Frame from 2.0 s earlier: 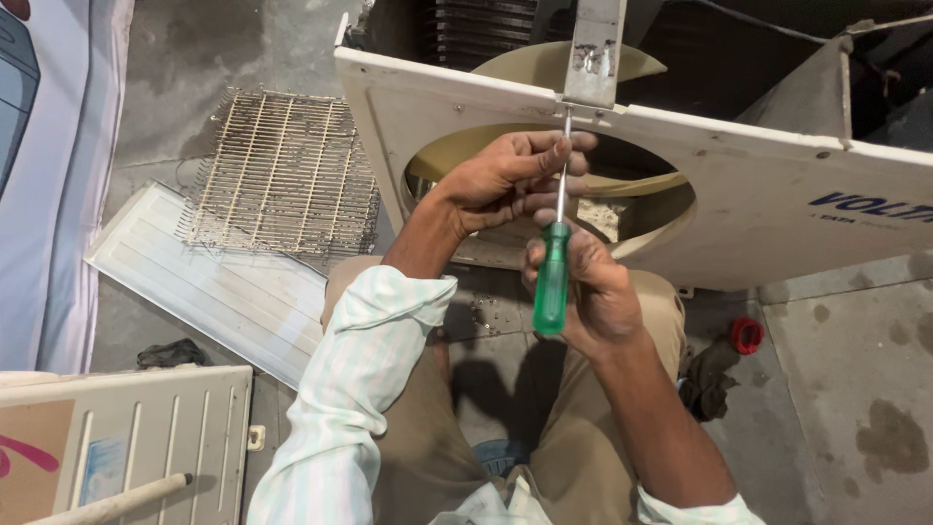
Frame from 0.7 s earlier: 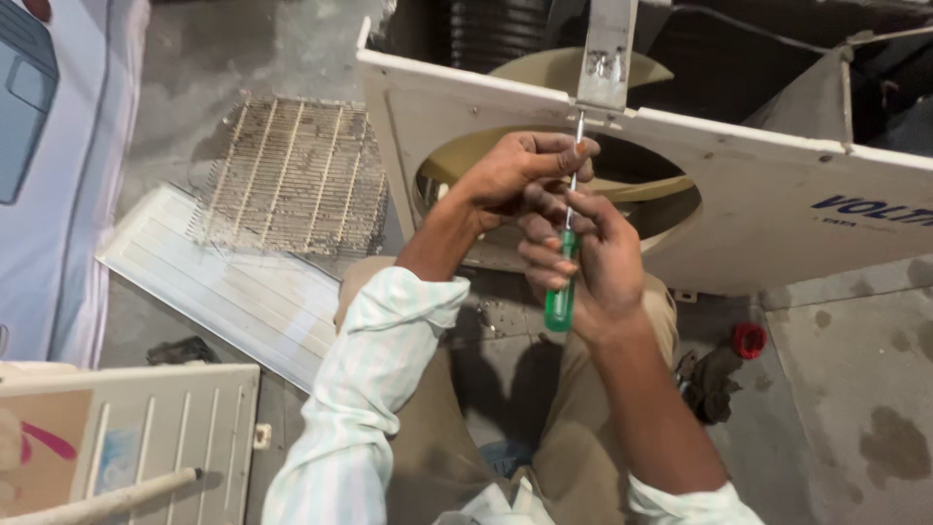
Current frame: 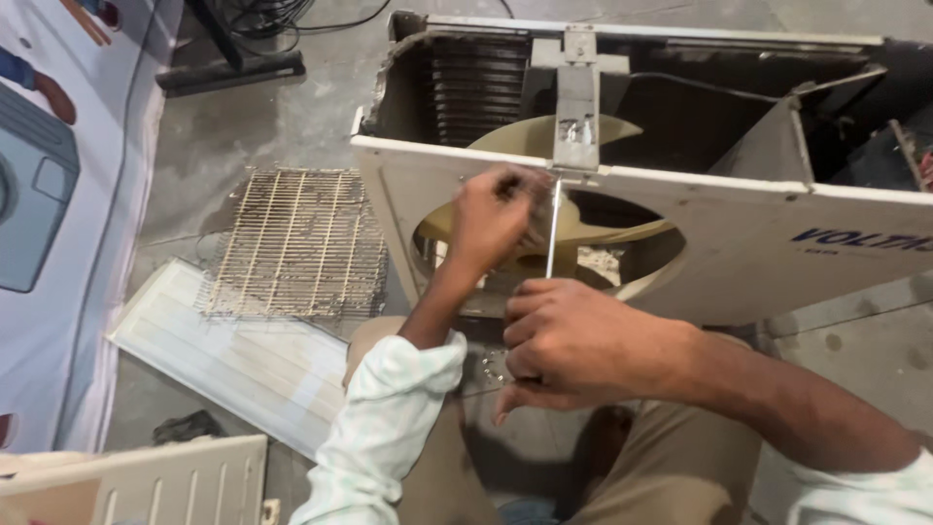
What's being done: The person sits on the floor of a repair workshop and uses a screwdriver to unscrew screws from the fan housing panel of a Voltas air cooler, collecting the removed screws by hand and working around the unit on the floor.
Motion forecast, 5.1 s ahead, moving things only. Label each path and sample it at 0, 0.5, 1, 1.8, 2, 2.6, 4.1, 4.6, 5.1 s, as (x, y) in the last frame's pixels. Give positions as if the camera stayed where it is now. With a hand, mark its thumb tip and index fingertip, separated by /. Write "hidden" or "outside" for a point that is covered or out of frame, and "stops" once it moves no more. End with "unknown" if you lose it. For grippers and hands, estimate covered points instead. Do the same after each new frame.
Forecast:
green-handled screwdriver: (550, 271) (546, 266) (541, 269) (551, 256) (557, 243) (552, 247) (537, 266) (533, 278) (543, 284)
right hand: (503, 410)/(553, 376) (492, 378)/(540, 360) (494, 352)/(543, 349) (530, 402)/(566, 362) (523, 354)/(569, 343) (494, 335)/(550, 338) (475, 371)/(533, 351) (468, 375)/(528, 354) (494, 374)/(552, 359)

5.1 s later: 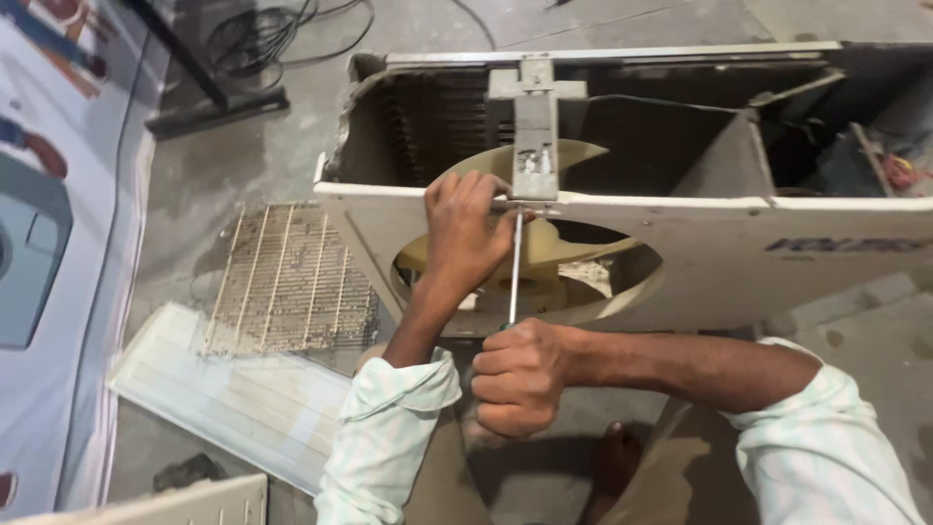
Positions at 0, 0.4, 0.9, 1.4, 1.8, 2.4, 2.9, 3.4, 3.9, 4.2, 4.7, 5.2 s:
green-handled screwdriver: (513, 318) (548, 384) (589, 409) (628, 433) (642, 428) (639, 439) hidden hidden hidden hidden (641, 519) outside
left hand: (523, 214)/(505, 196) (510, 217)/(503, 190) (473, 235)/(439, 188) (398, 261)/(361, 209) (402, 262)/(380, 224) (401, 279)/(382, 246) (405, 283)/(390, 254) (423, 327)/(403, 318) (512, 406)/(493, 380) (526, 417)/(516, 390) outside outside
right hand: (469, 414)/(526, 394) (508, 479)/(550, 466) (562, 482)/(604, 485) (581, 465)/(615, 468) (586, 463)/(620, 470) (571, 487)/(599, 488) (558, 473)/(581, 471) (620, 519)/(597, 473) outside outside outside outside

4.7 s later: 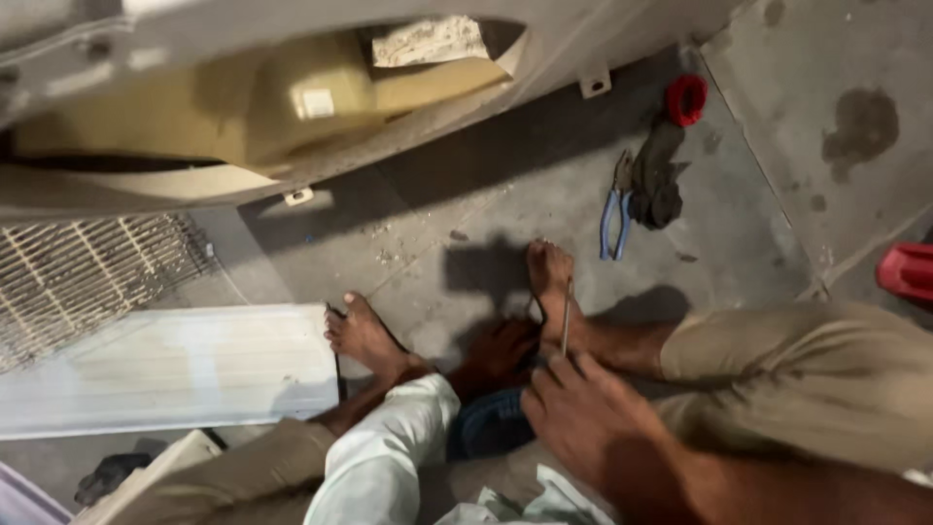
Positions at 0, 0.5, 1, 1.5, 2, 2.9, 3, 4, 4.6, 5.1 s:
green-handled screwdriver: (564, 350) (583, 379) (578, 356) (569, 375) (572, 349) (586, 269) (590, 269) (607, 275) (611, 244) (593, 195)
small metal screw: hidden hidden hidden hidden hidden (485, 203) (490, 204) (530, 192) (556, 157) (521, 118)
left hand: (536, 372)/(538, 334) (543, 388)/(535, 341) (407, 251)/(379, 243) (384, 241)/(372, 235) (357, 207)/(365, 202) (471, 195)/(484, 195) (475, 196)/(488, 196) (523, 183)/(539, 173) (567, 133)/(565, 117) (529, 101)/(536, 101)
right hand: (555, 431)/(551, 399) (597, 463)/(569, 415) (585, 406)/(572, 385) (580, 411)/(567, 390) (579, 369)/(565, 341) (612, 291)/(599, 264) (615, 289)/(603, 264) (615, 296)/(620, 271) (607, 246)/(622, 231) (592, 191)/(595, 184)

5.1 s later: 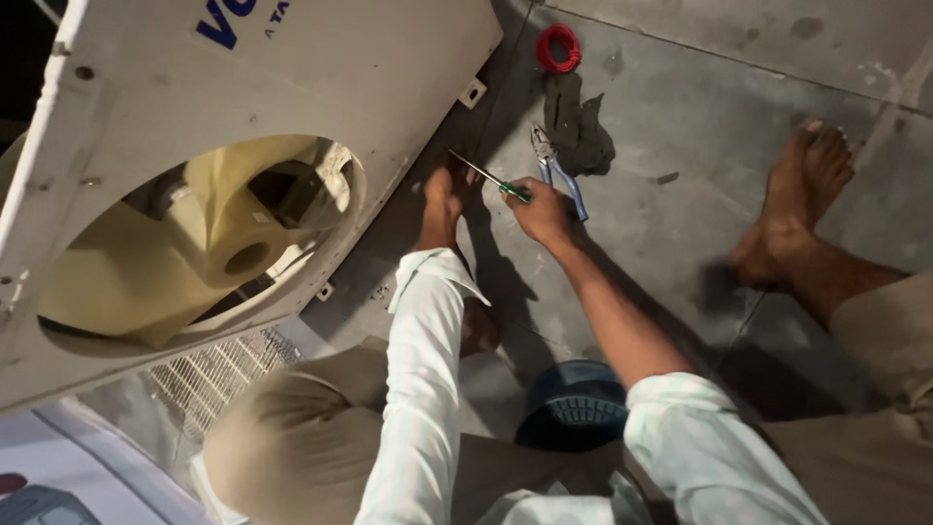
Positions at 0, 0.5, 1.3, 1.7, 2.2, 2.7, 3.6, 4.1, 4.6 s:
green-handled screwdriver: (499, 182) (525, 188) (495, 179) (487, 170) (486, 172) (484, 175) (489, 171) (480, 170) (490, 158)
small metal screw: (450, 152) (461, 146) (451, 141) (439, 135) (440, 137) (442, 138) hidden hidden hidden
left hand: (445, 137)/(456, 132) (467, 133)/(454, 123) (448, 145)/(435, 136) (441, 133)/(430, 128) (440, 127)/(428, 123) (450, 127)/(437, 124) (558, 214)/(553, 206) (613, 292)/(608, 270) unknown
right hand: (491, 181)/(499, 172) (512, 182)/(523, 168) (491, 175)/(500, 167) (482, 165)/(491, 157) (483, 168)/(491, 160) (477, 169)/(485, 183) (485, 178)/(484, 171) (473, 167)/(484, 162) (472, 156)/(486, 149)

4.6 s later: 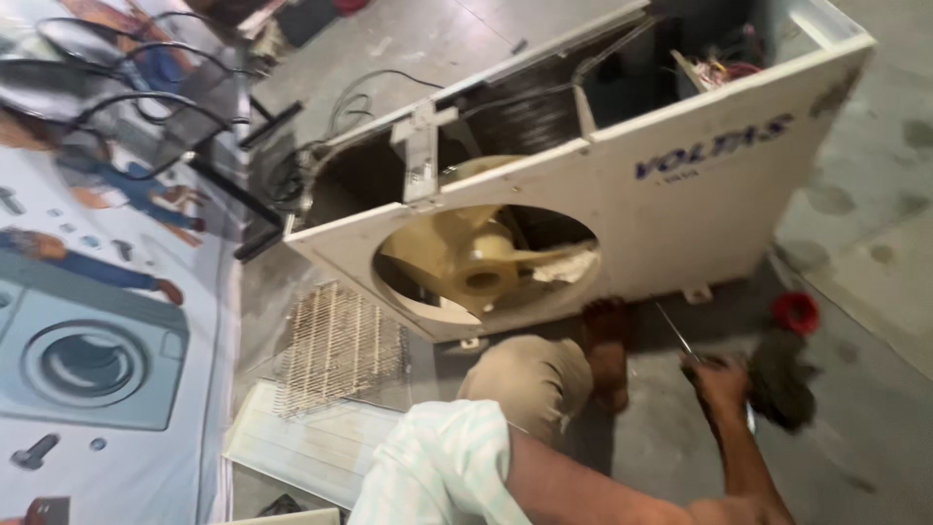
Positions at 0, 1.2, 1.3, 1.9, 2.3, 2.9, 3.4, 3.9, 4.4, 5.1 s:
green-handled screwdriver: (690, 350) (665, 351) (659, 355) (662, 352) (663, 352) (662, 354) (662, 354) (665, 353) stops
right hand: (676, 338)/(688, 342) (665, 346)/(667, 353) (662, 341)/(652, 349) (661, 339)/(649, 338) (663, 346)/(658, 347) (665, 342)/(655, 354) (669, 344)/(659, 350) (672, 339)/(659, 353) (665, 339)/(657, 349) (663, 346)/(671, 349)

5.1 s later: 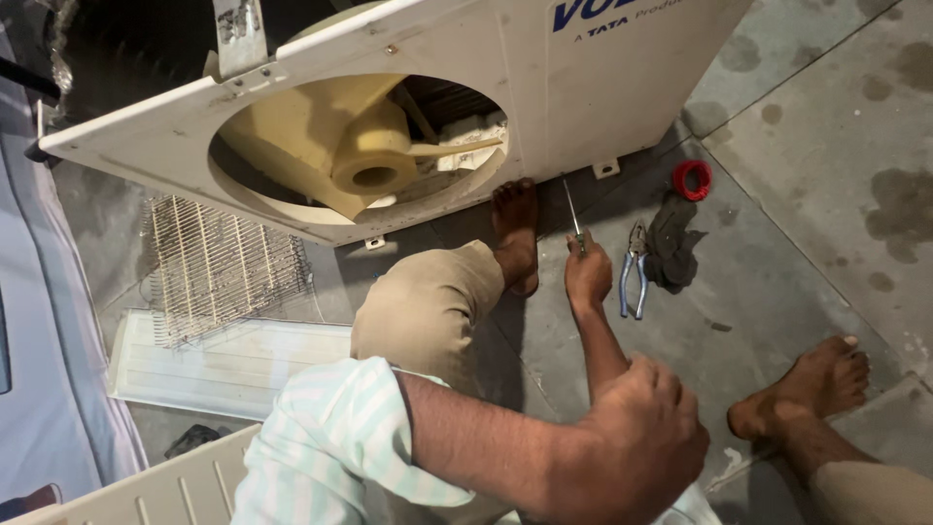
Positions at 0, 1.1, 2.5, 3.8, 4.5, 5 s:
left hand: (653, 468)/(650, 433) (664, 482)/(662, 454) (643, 441)/(644, 426) (614, 374)/(625, 364) (591, 325)/(603, 313) (606, 387)/(625, 378)
right hand: (570, 225)/(576, 226) (574, 220)/(562, 233) (570, 223)/(575, 216) (572, 211)/(562, 212) (567, 218)/(561, 217) (573, 217)/(565, 219)

